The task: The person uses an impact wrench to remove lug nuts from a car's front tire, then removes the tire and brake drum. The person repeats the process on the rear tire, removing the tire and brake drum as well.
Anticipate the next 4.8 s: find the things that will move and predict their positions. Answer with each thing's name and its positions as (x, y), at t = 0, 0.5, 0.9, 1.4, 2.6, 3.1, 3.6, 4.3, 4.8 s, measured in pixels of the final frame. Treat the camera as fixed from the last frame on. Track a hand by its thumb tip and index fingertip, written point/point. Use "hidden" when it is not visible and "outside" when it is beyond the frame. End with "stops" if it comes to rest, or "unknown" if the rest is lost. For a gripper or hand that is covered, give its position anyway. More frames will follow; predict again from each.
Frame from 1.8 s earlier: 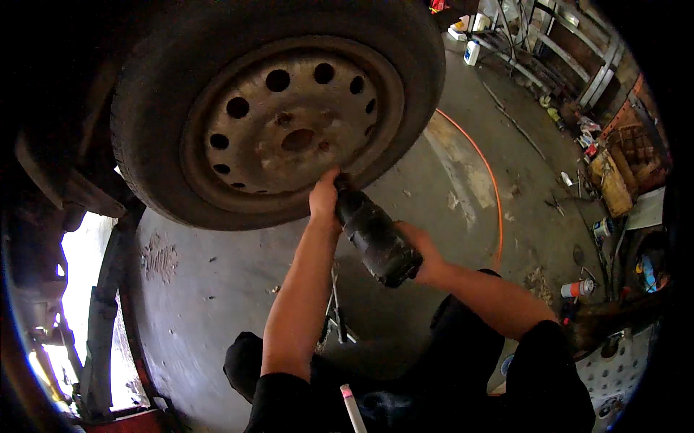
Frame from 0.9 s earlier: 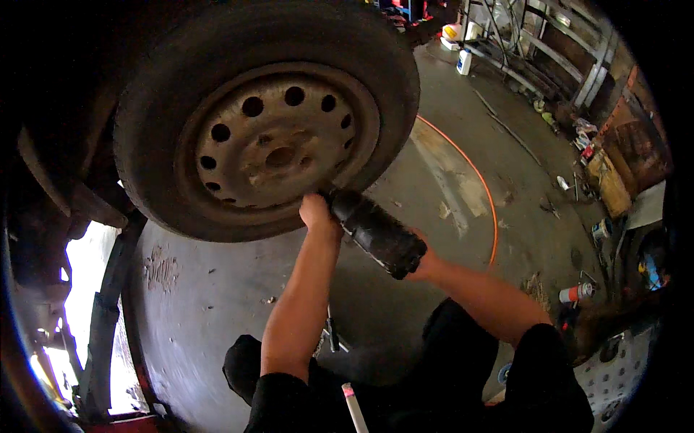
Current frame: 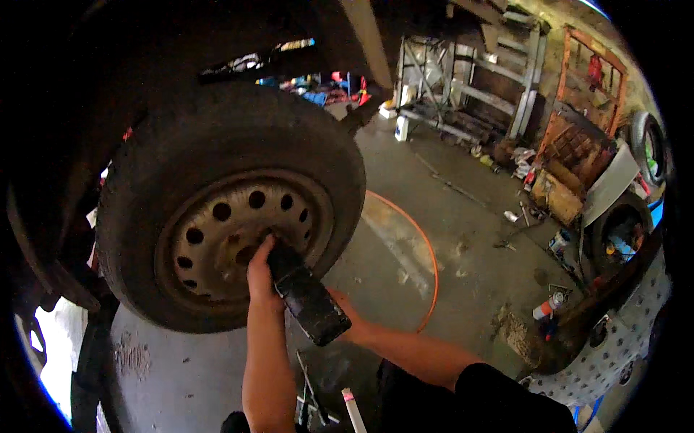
black pneumatic impact wrench: (308, 297) (311, 312) (332, 315) (328, 311) (287, 324) (303, 325) (314, 330) (260, 337) (287, 343)
short chrome socket: hidden hidden hidden hidden hidden hidden (266, 279) (228, 273) (244, 287)
left hand: (269, 233)/(281, 232) (259, 243)/(269, 242) (287, 278)/(297, 277) (268, 289)/(276, 285) (256, 271)/(269, 273) (267, 273)/(276, 276) (274, 279)/(285, 283) (221, 274)/(234, 272) (241, 288)/(253, 290)
right hand: (308, 327)/(304, 294) (317, 338)/(311, 311) (352, 339)/(349, 313) (341, 340)/(333, 315) (295, 324)/(291, 313) (309, 333)/(307, 311) (325, 343)/(319, 313) (278, 347)/(272, 309) (302, 352)/(291, 323)

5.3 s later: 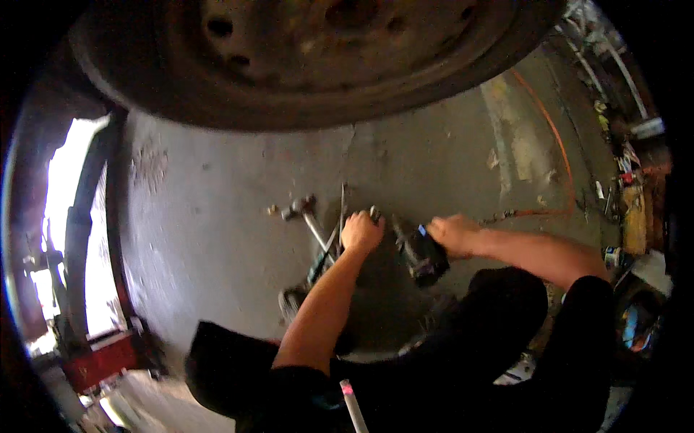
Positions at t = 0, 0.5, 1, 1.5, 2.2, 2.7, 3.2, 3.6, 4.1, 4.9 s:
black pneumatic impact wrench: (421, 254) (432, 234) (439, 237) stops
short chrome socket: (374, 213) (380, 230) stops
left hand: (381, 218)/(367, 220) (280, 211)/(274, 212) (273, 236)/(256, 231) outside unknown
right hand: (447, 245)/(438, 233) (461, 245)/(452, 224) (508, 230)/(498, 199) (565, 305)/(540, 268) outside (140, 427)/(137, 413) (98, 421)/(96, 413) (92, 398)/(91, 391) (79, 392)/(78, 386) outside

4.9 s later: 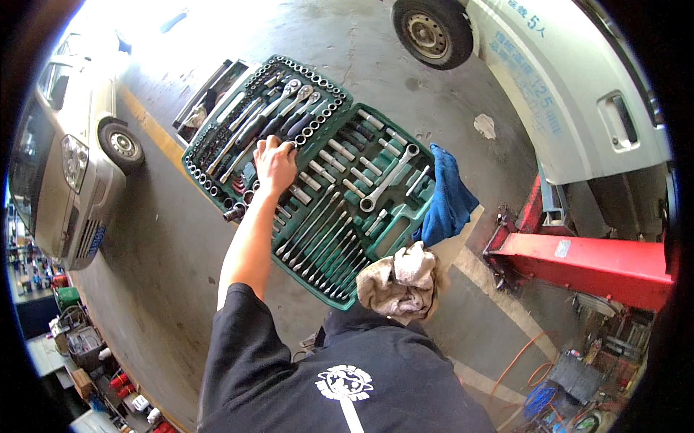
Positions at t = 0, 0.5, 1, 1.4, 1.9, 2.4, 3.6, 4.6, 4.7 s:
long chrome socket: hidden hidden (342, 179) (472, 300) (539, 311) (586, 338) hidden hidden hidden
left hand: (295, 153)/(292, 147) (302, 148)/(300, 142) (326, 171)/(337, 170) (485, 283)/(477, 297) (546, 305)/(542, 309) (591, 335)/(589, 338) (623, 311)/(622, 313) (593, 294)/(590, 294) (593, 294)/(591, 295)
right hand: (448, 376)/(449, 373) (445, 379)/(450, 375) (443, 375)/(445, 373) (461, 357)/(465, 353) (492, 372)/(491, 372) (490, 391)/(488, 391) (601, 359)/(602, 356) (582, 317)/(583, 312) (582, 316)/(583, 312)

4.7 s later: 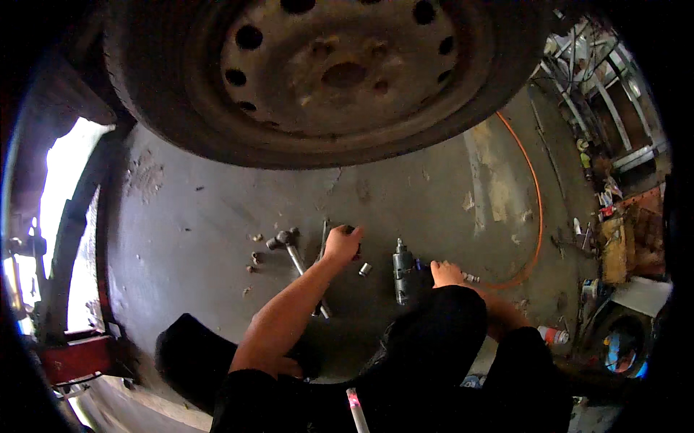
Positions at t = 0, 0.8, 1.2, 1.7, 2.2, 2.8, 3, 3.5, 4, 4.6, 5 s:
black pneumatic impact wrench: (404, 275) (413, 204) (370, 231) (327, 255) (368, 214) (407, 196) (402, 195) (395, 195) (379, 195) (371, 197) (369, 194)
long chrome socket: hidden hidden hidden (302, 167) (301, 159) (300, 148) (298, 143) hidden hidden (351, 110) (356, 110)
left hand: (360, 225)/(358, 235) (350, 130)/(363, 135) (316, 137)/(320, 148) (297, 143)/(307, 157) (273, 126)/(293, 129) (281, 118)/(298, 129) (279, 118)/(298, 128) (321, 106)/(341, 111) (347, 108)/(355, 115) (362, 119)/(368, 122) (373, 116)/(378, 120)
right hand: (436, 281)/(436, 265) (426, 262)/(413, 221) (397, 284)/(378, 227) (357, 292)/(334, 237) (346, 253)/(339, 231) (373, 239)/(375, 243) (369, 239)/(372, 246) (366, 230)/(369, 228) (364, 216)/(369, 187) (353, 216)/(354, 199) (361, 214)/(362, 197)

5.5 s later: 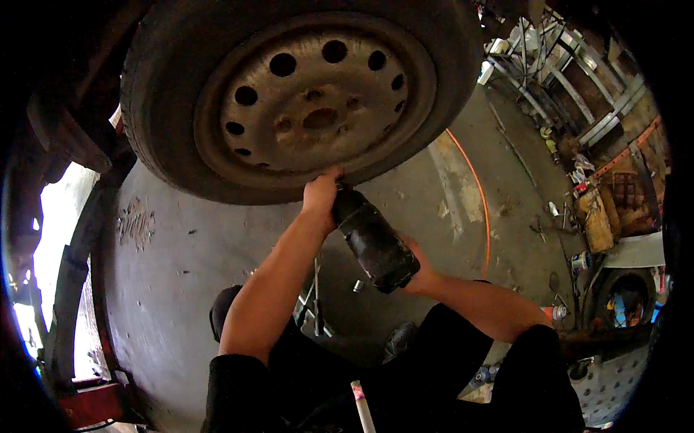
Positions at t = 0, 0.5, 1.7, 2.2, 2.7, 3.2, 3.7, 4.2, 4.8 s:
black pneumatic impact wrench: (374, 240) (364, 236) (346, 217) (366, 238) (409, 284) (404, 290) (399, 283) stops
long chrome socket: hidden hidden (322, 147) (336, 164) (374, 225) (393, 257) stops
left hand: (336, 167)/(341, 173) (315, 172)/(321, 174) (333, 150)/(335, 154) (334, 152)/(340, 157) (369, 255)/(374, 257) (306, 252)/(301, 255) (259, 285)/(251, 289) (215, 218)/(220, 209) (249, 162)/(253, 158)
right hand: (371, 274)/(370, 238) (368, 267)/(366, 231) (350, 230)/(347, 208) (377, 269)/(377, 220) (431, 301)/(419, 275) (424, 294)/(422, 277) (427, 211)/(429, 193) (362, 63)/(363, 73) (351, 84)/(354, 75)

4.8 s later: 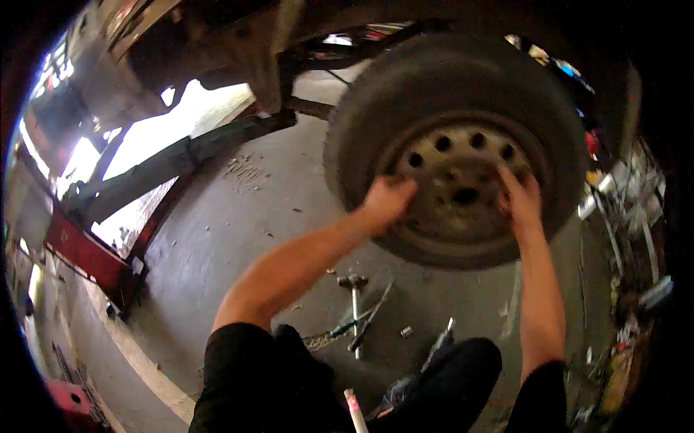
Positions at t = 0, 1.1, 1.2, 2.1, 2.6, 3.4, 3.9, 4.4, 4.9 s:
tire on steel rim: (461, 173) (224, 275) (199, 297) (172, 350) stops
ball-peen hammer: (355, 302) (355, 302) (355, 302) (355, 302) (355, 302) (355, 302) (355, 302) (349, 299) (362, 269)
left hand: (409, 180)/(408, 180) (160, 296)/(168, 299) (147, 315)/(155, 317) (142, 359)/(148, 356) (149, 366)/(151, 366) (182, 341)/(178, 346) (195, 267)/(193, 264) (356, 305)/(342, 301) (367, 271)/(360, 267)
right hand: (502, 164)/(503, 160) (233, 265)/(236, 268) (204, 274)/(208, 278) (288, 288)/(292, 289) (303, 287)/(314, 301) (292, 299)/(303, 308) (405, 304)/(413, 313) (386, 341)/(390, 343) (376, 331)/(380, 320)

